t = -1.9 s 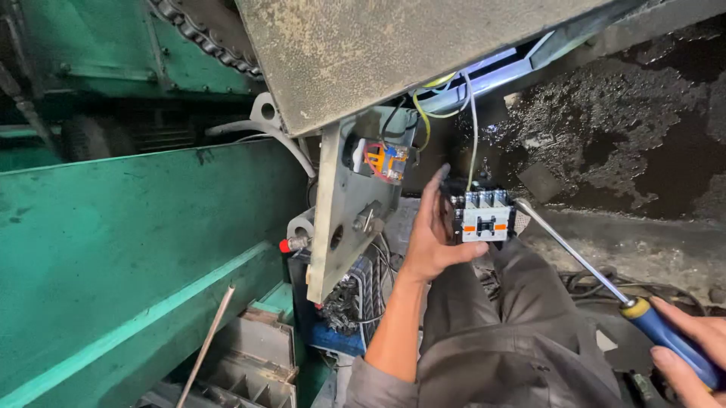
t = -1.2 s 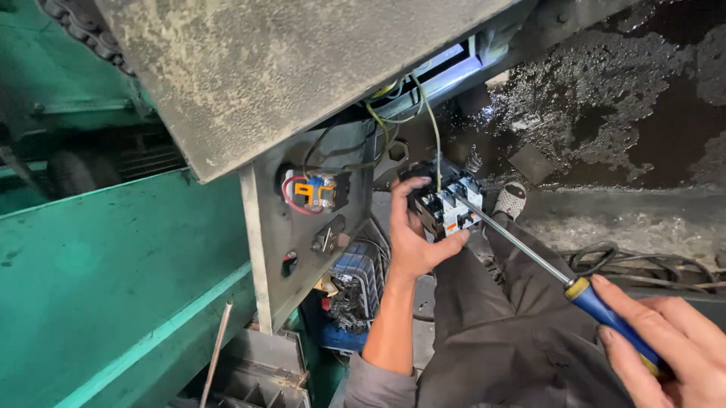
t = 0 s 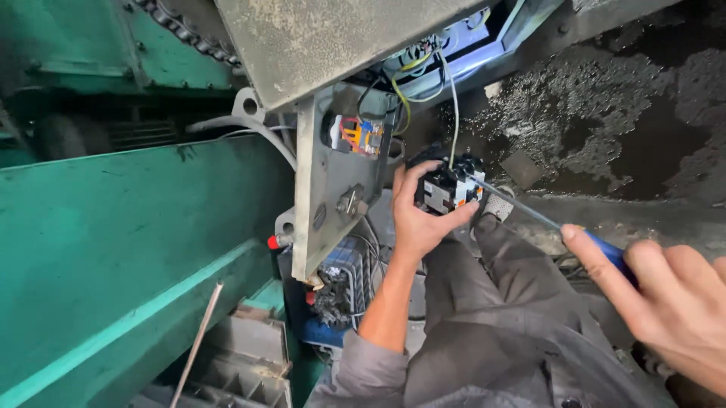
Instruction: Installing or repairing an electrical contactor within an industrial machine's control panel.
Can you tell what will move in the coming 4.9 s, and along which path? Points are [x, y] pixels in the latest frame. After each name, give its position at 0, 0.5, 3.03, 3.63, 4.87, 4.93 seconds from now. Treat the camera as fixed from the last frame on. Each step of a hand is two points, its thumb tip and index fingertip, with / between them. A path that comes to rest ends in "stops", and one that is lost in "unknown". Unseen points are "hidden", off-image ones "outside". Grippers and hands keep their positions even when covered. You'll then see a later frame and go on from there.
black and white contactor: [447, 188] [452, 192] [480, 183] [477, 164] [430, 181] [430, 180]
blue and yellow screwdriver: [566, 232] [557, 227] hidden [528, 205] [462, 127] [492, 119]
left hand: [474, 204]/[438, 168] [474, 209]/[432, 164] [452, 210]/[439, 146] [452, 200]/[448, 128] [428, 192]/[408, 146] [428, 194]/[411, 147]
right hand: [641, 278]/[579, 235] [601, 281]/[601, 266] unknown

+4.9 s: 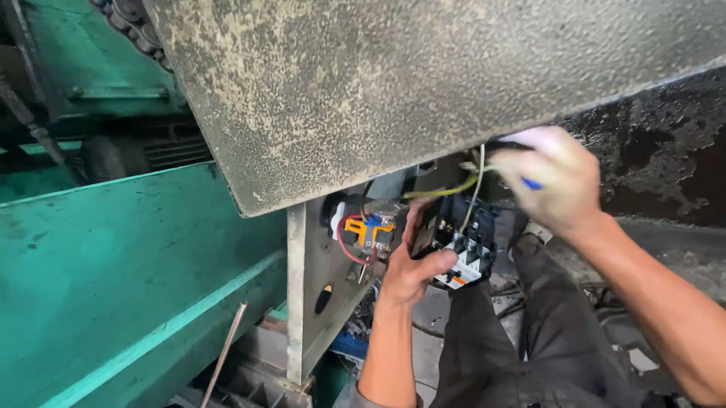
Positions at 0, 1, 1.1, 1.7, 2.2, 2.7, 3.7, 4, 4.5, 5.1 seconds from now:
black and white contactor: [456, 241] [477, 261] [479, 257] [457, 251] [466, 251] [461, 239] [474, 226] [473, 226] [474, 224] [471, 220]
blue and yellow screwdriver: [531, 182] hidden hidden [566, 196] [605, 184] [584, 197] [634, 138] [629, 137] [624, 145] hidden
white wire with stripped end: hidden hidden hidden [507, 185] [533, 196] [526, 199] [518, 207] [515, 206] [515, 205] [507, 198]
left hand: [452, 263]/[438, 198] [456, 280]/[450, 209] [453, 279]/[447, 208] [440, 257]/[432, 212] [464, 258]/[448, 213] [445, 235]/[432, 207] [454, 219]/[444, 186] [453, 217]/[444, 184] [448, 213]/[444, 184] [440, 207]/[434, 184]
right hand: [493, 166]/[499, 165] [456, 166]/[451, 147] [459, 163]/[458, 149] [528, 193]/[527, 180] [574, 187]/[549, 185] [544, 201]/[543, 190] [558, 197]/[542, 196] [551, 200]/[546, 196] [546, 202]/[541, 198] [539, 201]/[529, 193]

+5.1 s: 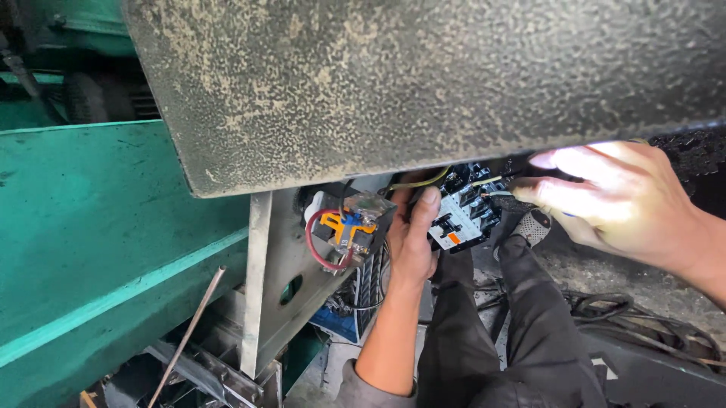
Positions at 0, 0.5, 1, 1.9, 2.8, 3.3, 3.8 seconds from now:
black and white contactor: [462, 212] [461, 213] [468, 216] [474, 221] [476, 221] [483, 227] [487, 226]
white wire with stripped end: [503, 194] [499, 193] [510, 202] [518, 204] [508, 199] hidden hidden
left hand: [430, 194]/[428, 168] [432, 194]/[427, 174] [448, 194]/[442, 173] [443, 198]/[453, 186] [439, 198]/[449, 181] [456, 205]/[449, 185] [471, 205]/[467, 192]
right hand: [537, 201]/[528, 192] [548, 199]/[515, 185] [549, 207]/[521, 195] [536, 215]/[534, 201] [528, 211]/[530, 203] [541, 215]/[533, 206] [544, 211]/[541, 202]

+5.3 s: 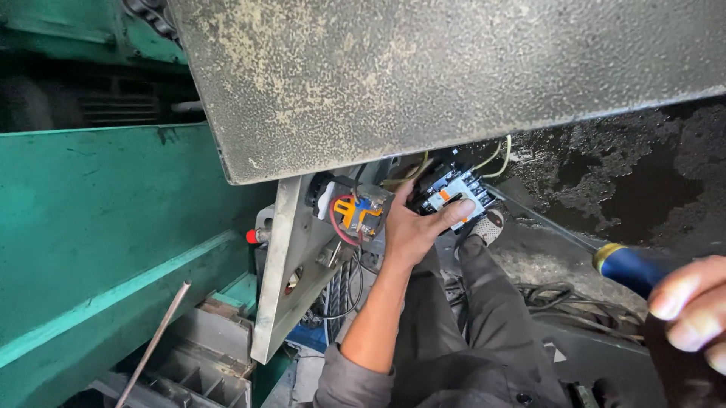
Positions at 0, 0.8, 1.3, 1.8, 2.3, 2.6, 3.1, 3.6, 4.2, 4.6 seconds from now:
black and white contactor: [453, 193] [444, 190] [449, 195] [448, 185] [443, 181] [447, 185] [442, 189] stops
blue and yellow screwdriver: [607, 257] [530, 286] [546, 278] [556, 273] [565, 267] [563, 272] [555, 270] [549, 273] [552, 271] [544, 280]
right hand: [695, 330]/[701, 340] outside unknown

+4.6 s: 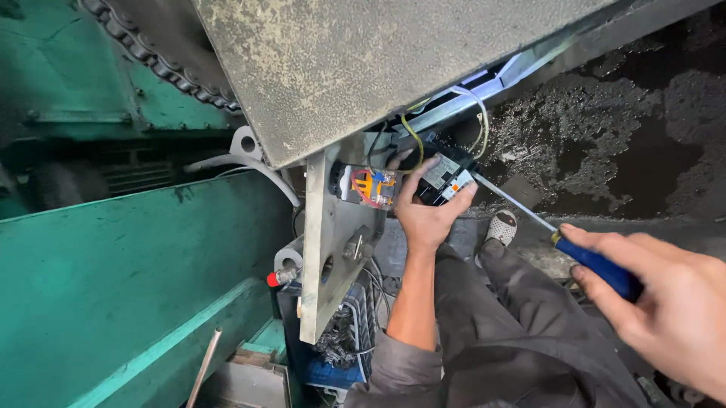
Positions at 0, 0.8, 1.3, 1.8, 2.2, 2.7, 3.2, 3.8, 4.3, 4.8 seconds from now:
black and white contactor: [446, 177] [450, 180] [448, 178] [450, 181] [449, 177] [444, 175] [456, 158] [458, 160] [456, 184] [461, 194]
blue and yellow screwdriver: [559, 237] [568, 243] [565, 239] [563, 246] [560, 242] [566, 248] [524, 220] [449, 191] [435, 220] [439, 230]
left hand: [471, 187]/[439, 161] [474, 193]/[443, 170] [471, 189]/[441, 169] [475, 192]/[445, 168] [473, 192]/[444, 171] [469, 186]/[437, 159] [475, 176]/[413, 126] [477, 175]/[412, 144] [487, 195]/[423, 162] [474, 227]/[423, 200]
right hand: [591, 278]/[572, 231] [587, 271]/[576, 236] [584, 277]/[576, 241] [595, 287]/[573, 231] [577, 279]/[565, 232] [586, 280]/[581, 233] [538, 259]/[543, 217] [458, 212]/[460, 186] [443, 248]/[441, 223] [452, 248]/[453, 223]

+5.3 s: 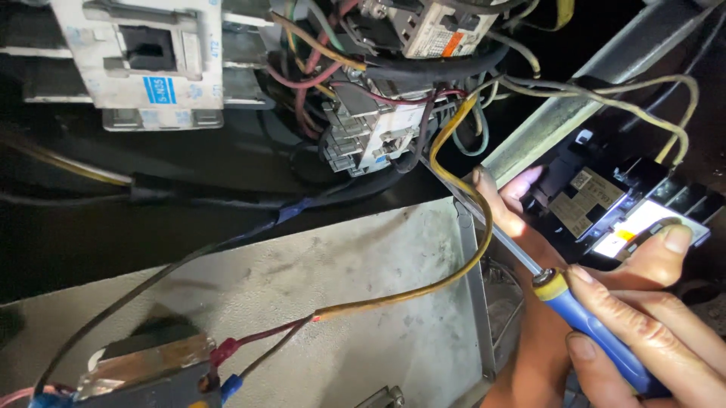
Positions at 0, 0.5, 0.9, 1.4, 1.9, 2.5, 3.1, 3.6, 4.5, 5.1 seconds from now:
black and white contactor: [613, 204] [620, 204] [631, 206] [635, 220] [642, 210] [601, 267] [576, 278] [541, 303] [570, 353] [560, 329]
blue and yellow screwdriver: [548, 284] [557, 280] [564, 284] [569, 288] [543, 290] [532, 333] [489, 354] [476, 367] [486, 404] outside
left hand: [544, 336]/[476, 290] [583, 267]/[483, 216] [623, 237]/[511, 187] [634, 241]/[514, 187] [634, 261]/[507, 191] [642, 317]/[494, 214] [617, 321]/[482, 220] [583, 351]/[481, 237] [612, 400]/[508, 271] [567, 347]/[497, 280]
right hand: [577, 329]/[578, 274] [581, 326]/[586, 269] [587, 330]/[593, 271] [587, 333]/[598, 277] [585, 343]/[568, 294] [532, 376]/[560, 323] outside/[516, 353] outside/[509, 383] outside outside

